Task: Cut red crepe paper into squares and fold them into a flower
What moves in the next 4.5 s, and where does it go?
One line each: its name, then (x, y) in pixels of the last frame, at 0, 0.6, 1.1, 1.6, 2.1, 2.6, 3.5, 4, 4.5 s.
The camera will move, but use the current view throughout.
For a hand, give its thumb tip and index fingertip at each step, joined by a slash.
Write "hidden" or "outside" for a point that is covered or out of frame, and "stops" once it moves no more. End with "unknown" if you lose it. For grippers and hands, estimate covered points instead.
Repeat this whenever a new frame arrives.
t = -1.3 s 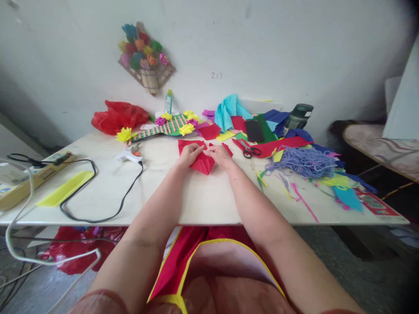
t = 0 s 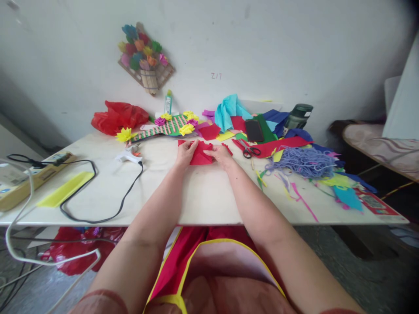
left hand: (199, 140)/(196, 148) (203, 152)/(203, 148) stops

